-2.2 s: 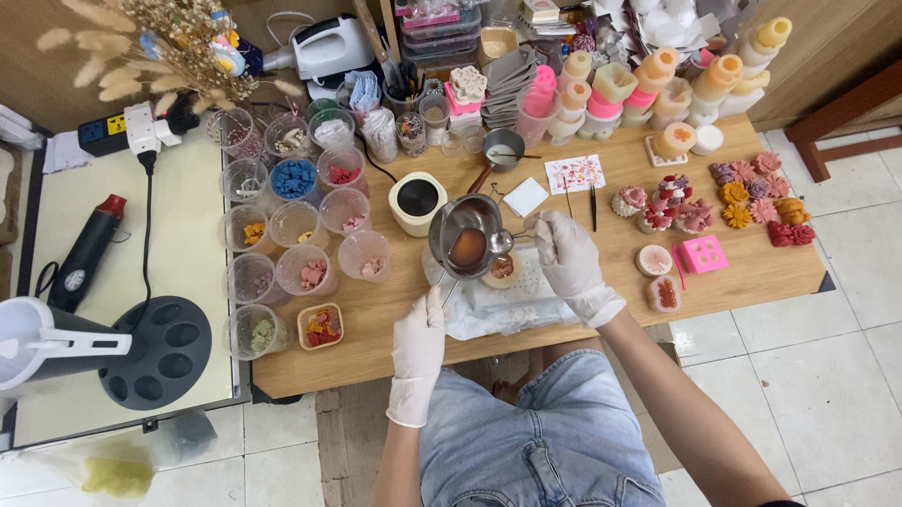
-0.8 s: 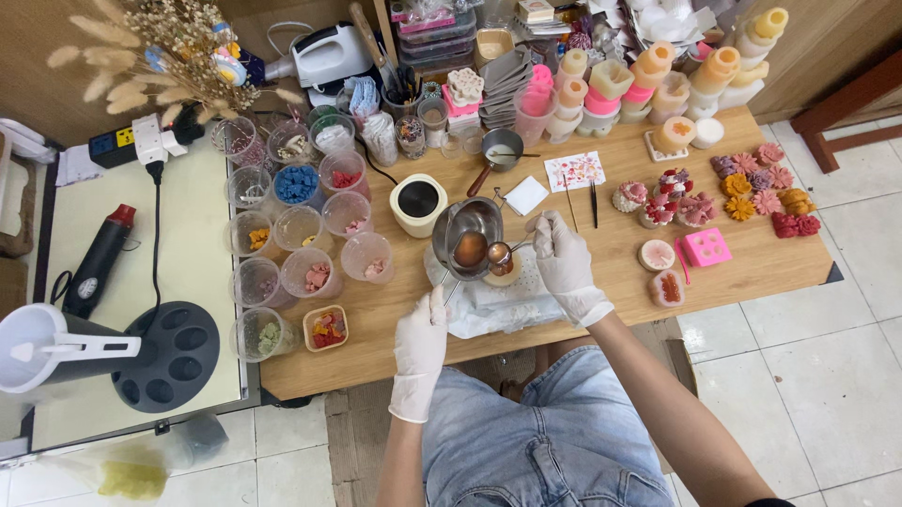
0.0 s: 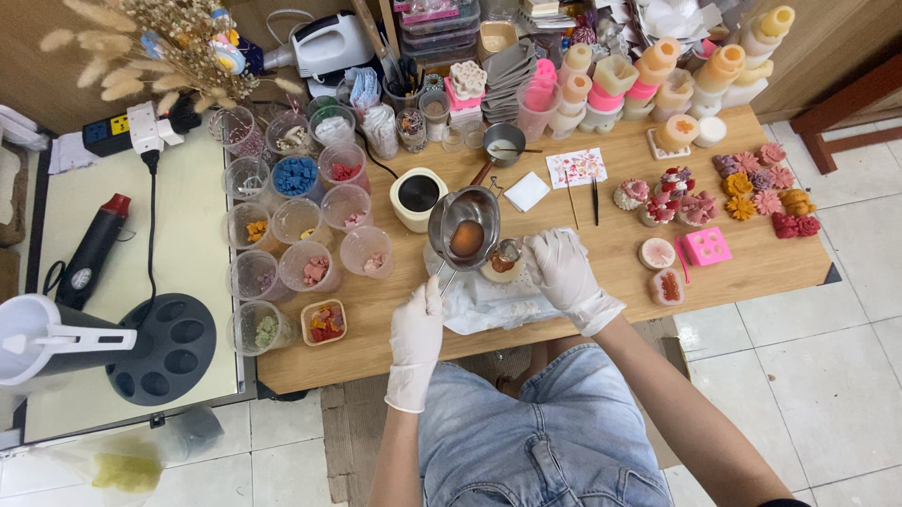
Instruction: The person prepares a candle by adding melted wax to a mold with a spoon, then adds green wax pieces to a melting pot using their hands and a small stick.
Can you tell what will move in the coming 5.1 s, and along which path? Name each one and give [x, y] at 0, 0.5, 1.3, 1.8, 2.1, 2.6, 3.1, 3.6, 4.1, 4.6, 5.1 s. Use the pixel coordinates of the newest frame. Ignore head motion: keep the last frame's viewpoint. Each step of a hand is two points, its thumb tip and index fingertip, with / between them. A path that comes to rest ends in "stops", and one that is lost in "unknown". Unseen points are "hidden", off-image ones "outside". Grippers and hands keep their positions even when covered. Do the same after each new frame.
steel melting pot with wire handle: [465, 227] [468, 226] [483, 232] [479, 230] [475, 227] [469, 222] [468, 220] [468, 222] [471, 216] [483, 231] [477, 239]
small metal spoon: [512, 249] [513, 245] [491, 240] [499, 240] [503, 244] [513, 259] [515, 251] [513, 246] [486, 204] [490, 238] [496, 244]
right hand: [527, 255]/[527, 242] [544, 232]/[545, 230] [526, 212]/[525, 212] [533, 211]/[529, 215] [539, 215]/[532, 220] [545, 233]/[542, 236] [526, 254]/[529, 246] [541, 236]/[542, 235] [511, 200]/[511, 191] [521, 210]/[518, 213] [530, 213]/[524, 218]

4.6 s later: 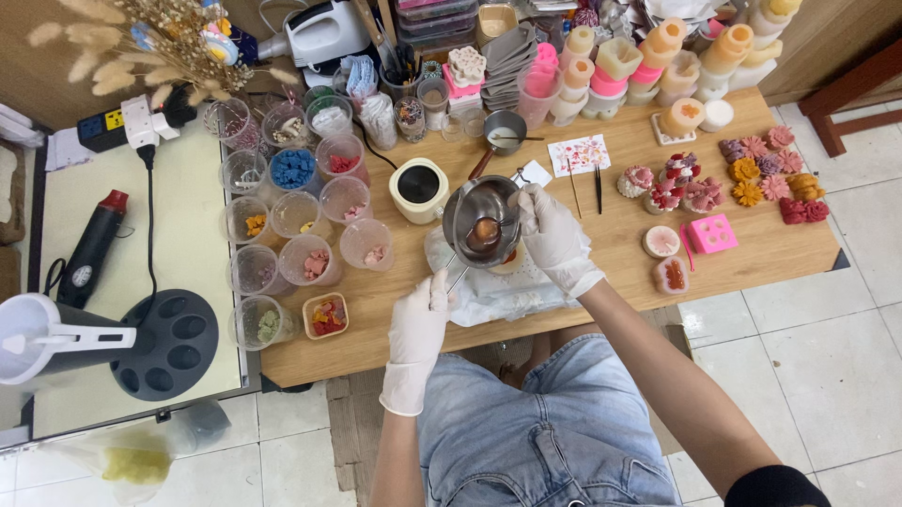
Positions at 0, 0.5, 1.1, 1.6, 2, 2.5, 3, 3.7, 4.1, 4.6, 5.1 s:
steel melting pot with wire handle: [483, 221] [478, 229] [467, 219] [465, 216] [467, 217] [486, 225] [486, 223] [469, 214] [469, 215] [469, 215] [482, 223]
small metal spoon: [490, 228] [496, 234] [514, 245] [515, 234] [516, 234] [492, 226] [493, 236] [514, 245] [516, 240] [511, 240] [485, 218]
right hand: [522, 199]/[519, 202] [531, 202]/[526, 207] [544, 220]/[543, 215] [529, 249]/[531, 239] [545, 227]/[544, 221] [515, 212]/[516, 206] [525, 205]/[523, 211] [547, 217]/[546, 219] [531, 239]/[534, 231] [531, 255]/[528, 239] [502, 225]/[503, 216]

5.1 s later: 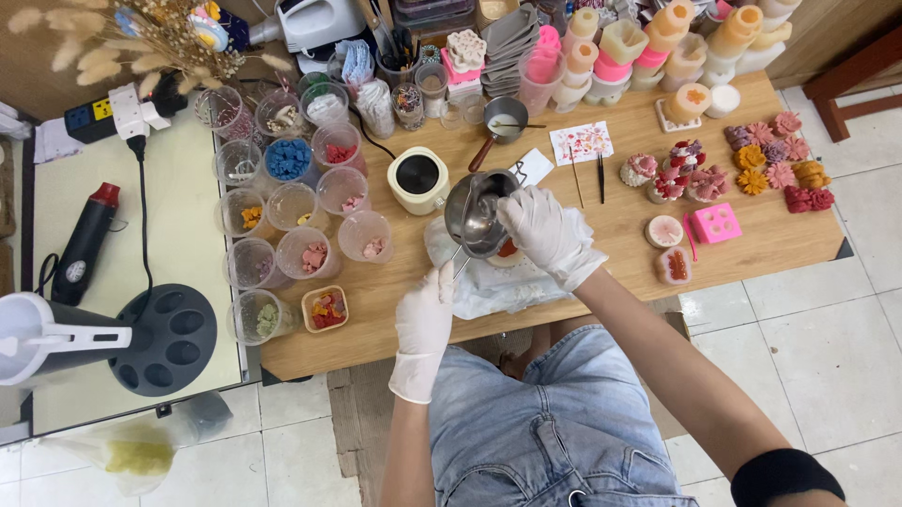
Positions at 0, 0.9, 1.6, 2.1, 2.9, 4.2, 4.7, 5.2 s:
steel melting pot with wire handle: [482, 213] [458, 209] [460, 206] [476, 209] [467, 203] [461, 205] [464, 208] [489, 217]
small metal spoon: [485, 208] [513, 229] [511, 234] [483, 214] [510, 224] [513, 238] [516, 228] [498, 230]
left hand: [449, 274]/[443, 278] [427, 271]/[430, 271] [429, 268]/[433, 273] [443, 270]/[440, 272] [443, 269]/[440, 278] [435, 268]/[438, 271] [437, 269]/[440, 275] [466, 278]/[458, 288]
right hand: [502, 215]/[503, 206] [540, 225]/[539, 220] [533, 268]/[524, 254] [526, 214]/[512, 190] [565, 203]/[554, 216] [537, 283]/[522, 267] [546, 252]/[542, 241] [519, 216]/[519, 215]

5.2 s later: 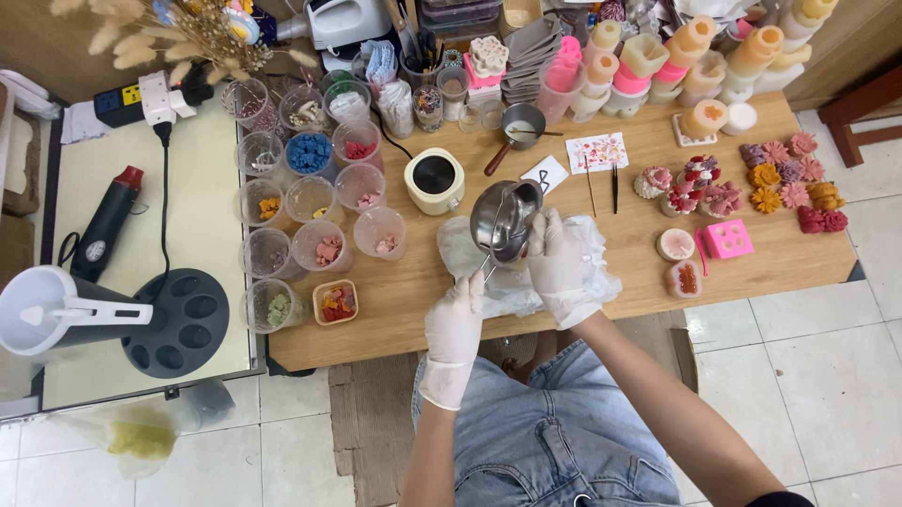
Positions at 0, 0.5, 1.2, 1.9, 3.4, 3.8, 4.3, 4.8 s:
steel melting pot with wire handle: [505, 220] [474, 216] [461, 220] [481, 204] [455, 201] [432, 162] [427, 168] [427, 168]
small metal spoon: [513, 232] [530, 229] [528, 237] [528, 236] [456, 198] [432, 164] [422, 170] [422, 170]
left hand: [478, 278]/[470, 288] [447, 275]/[455, 285] [428, 274]/[452, 297] [443, 257]/[460, 278] [426, 252]/[449, 270] [417, 207]/[437, 223] [418, 218]/[441, 231] [417, 234]/[425, 245]
right hand: [535, 219]/[534, 219] [569, 236]/[572, 232] [560, 278]/[544, 258] [584, 242]/[573, 238] [524, 253]/[532, 215] [668, 187]/[666, 166] [641, 197]/[642, 190] [603, 179]/[605, 180]

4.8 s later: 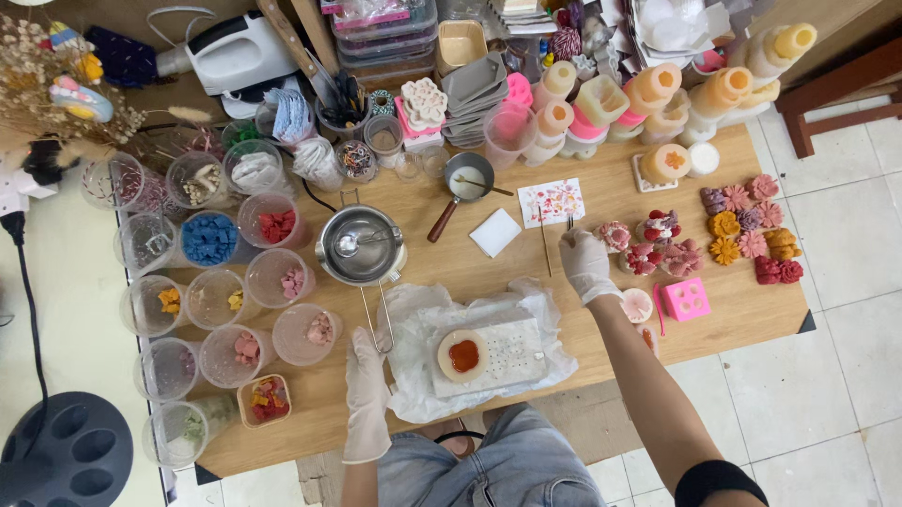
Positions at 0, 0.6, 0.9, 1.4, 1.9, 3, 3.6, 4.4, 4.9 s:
small pink spatula: [660, 310] [660, 310] [660, 310] [657, 315] [674, 296] [486, 340] [482, 346] [482, 342] [480, 354]
left hand: [356, 334]/[367, 335] [370, 408]/[369, 389] [359, 425]/[355, 405] [361, 421]/[360, 404] [457, 419]/[413, 382] [485, 407]/[441, 352] stops
right hand: [563, 238]/[565, 238] [677, 322]/[681, 317] [651, 321]/[655, 326] [654, 325]/[661, 327] [655, 312]/[668, 314] [496, 349]/[496, 343] [486, 356]/[490, 352] [487, 354]/[491, 349] [486, 362]/[489, 357]

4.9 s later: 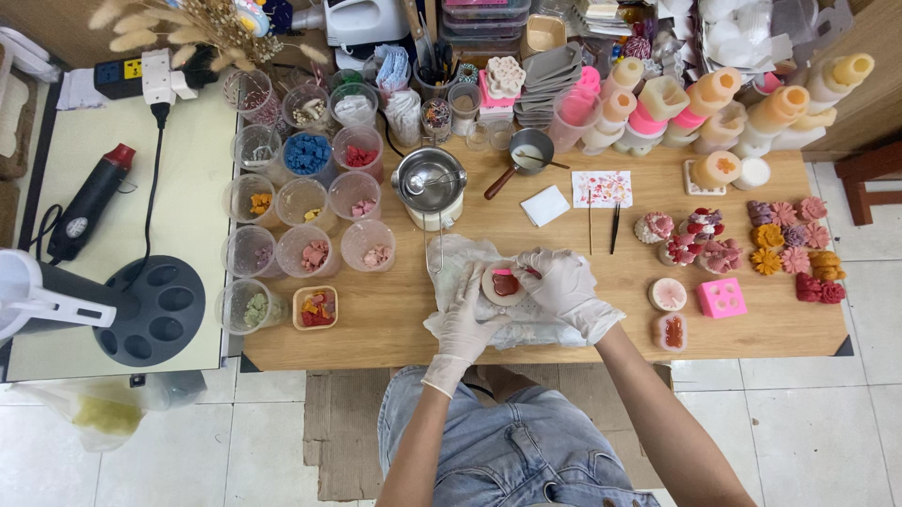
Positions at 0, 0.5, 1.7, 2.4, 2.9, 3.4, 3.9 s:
small pink spatula: [512, 270] [506, 266] [540, 268] [529, 293] [527, 298] [533, 300] [555, 290]
right hand: [518, 270]/[520, 268] [516, 269]/[517, 266] [547, 271]/[547, 267] [540, 308]/[539, 296] [540, 317]/[533, 301] [549, 319]/[541, 303] [566, 299]/[562, 299]

